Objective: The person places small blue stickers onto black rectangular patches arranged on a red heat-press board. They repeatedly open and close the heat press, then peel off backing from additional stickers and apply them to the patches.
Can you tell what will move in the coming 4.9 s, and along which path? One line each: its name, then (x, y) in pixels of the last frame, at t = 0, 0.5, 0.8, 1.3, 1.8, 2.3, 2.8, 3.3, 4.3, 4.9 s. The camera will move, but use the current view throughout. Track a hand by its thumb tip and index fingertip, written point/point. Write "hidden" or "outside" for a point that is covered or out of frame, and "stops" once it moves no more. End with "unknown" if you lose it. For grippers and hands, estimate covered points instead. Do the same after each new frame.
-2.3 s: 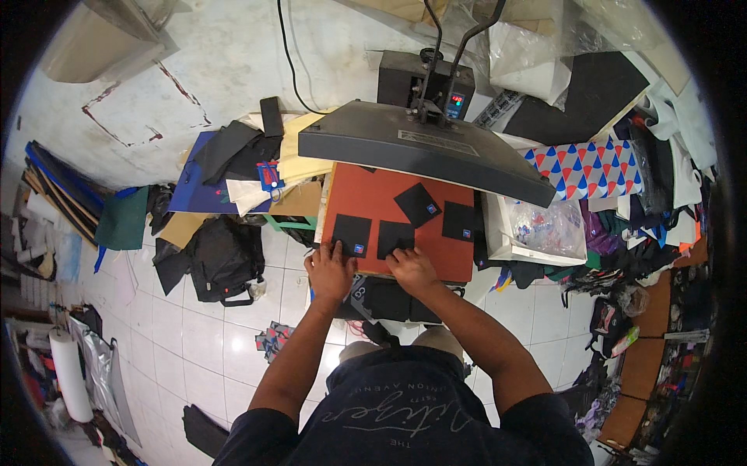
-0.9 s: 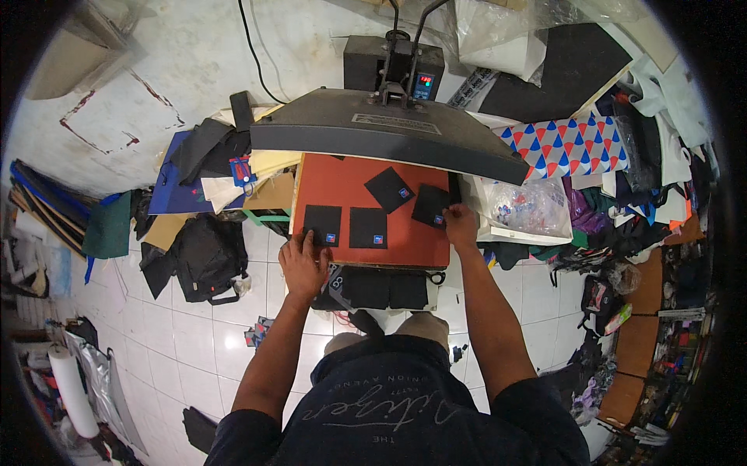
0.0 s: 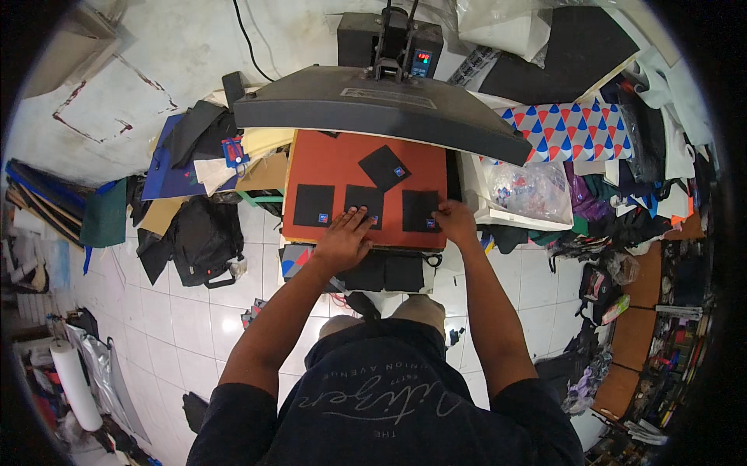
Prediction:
black patch with blue sticker: (384, 168) (384, 168) (384, 168) (384, 168) (384, 168) (384, 168) (381, 172) (382, 171) (384, 142) (371, 143)
black patch with blue sticker: (329, 134) (329, 134) (329, 134) (322, 116) (317, 138) (320, 141) stops
left hand: (370, 243)/(371, 219) (347, 255)/(345, 233) (293, 332)/(286, 322) (317, 403)/(315, 404) (296, 362)/(295, 362) (299, 368)/(295, 369) (318, 368)/(317, 369) (311, 360)/(309, 361) (329, 362)/(331, 364) (340, 375)/(342, 377)
right hand: (436, 216)/(444, 208) (424, 195)/(434, 187) (357, 151)/(361, 149) (332, 121)/(335, 123) (331, 155)/(331, 155) (329, 158)/(331, 159) (362, 143)/(364, 131) (381, 166)/(386, 144) (396, 138)/(402, 133) (384, 131)/(399, 124)

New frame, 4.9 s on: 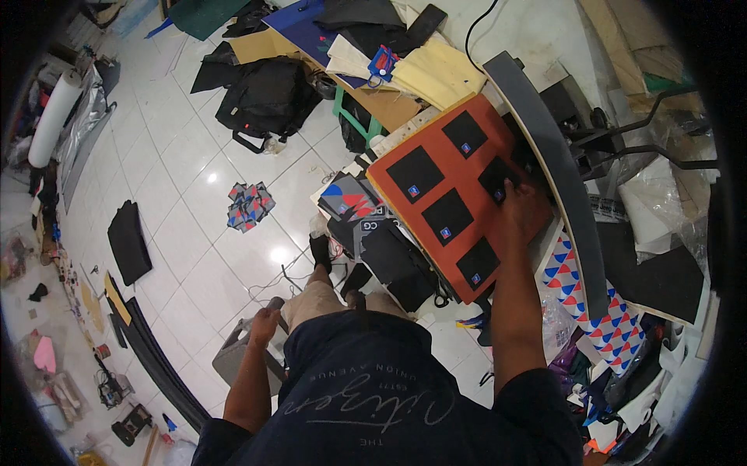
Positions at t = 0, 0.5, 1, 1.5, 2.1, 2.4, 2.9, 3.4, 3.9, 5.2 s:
black patch with blue sticker: (526, 157) (527, 157) (522, 163) (521, 221) (515, 220) (522, 229) (522, 229) (522, 229) (514, 225) hidden
left hand: (278, 312)/(277, 314) (264, 322)/(261, 323) (261, 312)/(258, 311) (269, 302)/(265, 301) (265, 278)/(262, 276) (256, 272)/(253, 271) (250, 230)/(248, 230) (241, 230)/(240, 229) (246, 224)/(244, 223) (248, 225)/(247, 225)
right hand: (512, 181)/(523, 187) (525, 164)/(534, 173) (532, 165)/(538, 168) (521, 233)/(526, 230) (521, 226)/(538, 225) (495, 212)/(504, 206) (468, 187)/(477, 182) (497, 201)/(506, 197) (509, 233)/(521, 232) (502, 210)/(521, 210)

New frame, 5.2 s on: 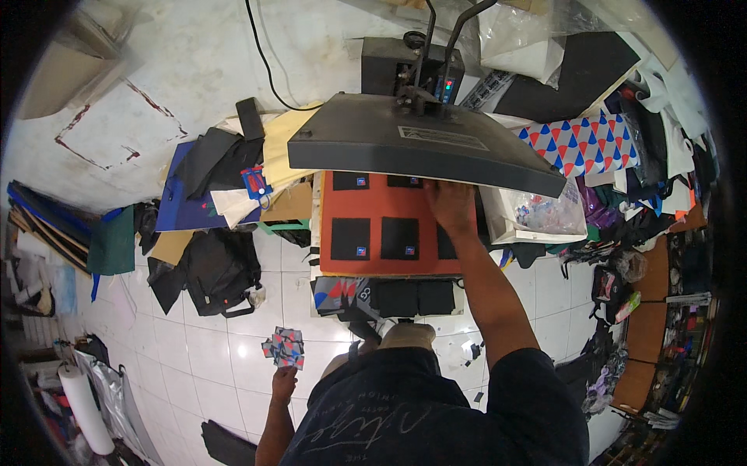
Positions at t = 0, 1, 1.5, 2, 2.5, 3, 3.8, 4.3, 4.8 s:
left hand: (296, 369)/(295, 369) (295, 362)/(294, 363) (299, 366)/(299, 368) (294, 367)/(293, 366) (287, 366)/(287, 366) (293, 363)/(293, 363) (312, 349)/(312, 350) (297, 357)/(294, 356) (310, 355)/(306, 353)
right hand: (428, 186)/(440, 170) (383, 196)/(393, 181) (387, 193)/(392, 174) (335, 204)/(342, 191) (338, 203)/(343, 191) (341, 206)/(342, 191) (568, 217)/(565, 218) (541, 209)/(544, 201) (546, 211)/(549, 203)

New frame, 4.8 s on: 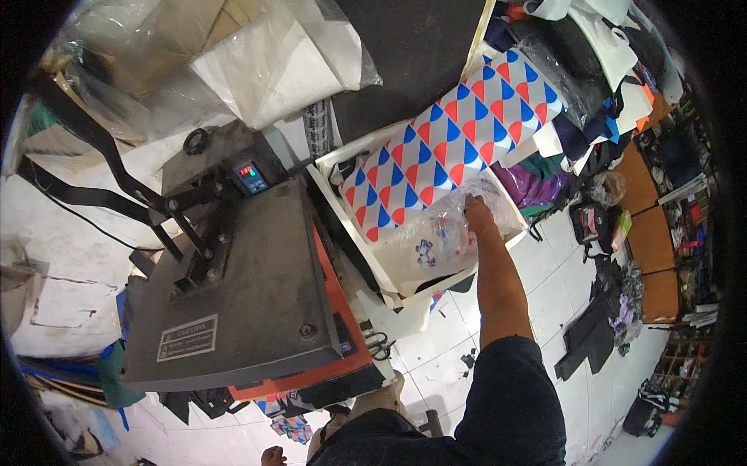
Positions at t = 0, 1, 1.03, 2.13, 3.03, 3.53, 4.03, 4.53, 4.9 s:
stack of red, blue and grey transfer sheets: hidden hidden hidden hidden (471, 225) (515, 208) (330, 407) (265, 430) (249, 430)
left hand: (278, 449)/(279, 446) (274, 446)/(273, 443) (275, 446)/(274, 444) (283, 444)/(282, 443) (285, 443)/(285, 442) (295, 440)/(296, 440) (302, 416)/(312, 391) (256, 429)/(260, 423) (238, 427)/(243, 423)
right hand: (466, 214)/(467, 202) (462, 225)/(470, 205) (462, 225)/(470, 206) (460, 236)/(462, 218) (464, 219)/(470, 205) (519, 210)/(524, 203) (335, 408)/(331, 385) (270, 415)/(270, 411) (257, 416)/(257, 410)

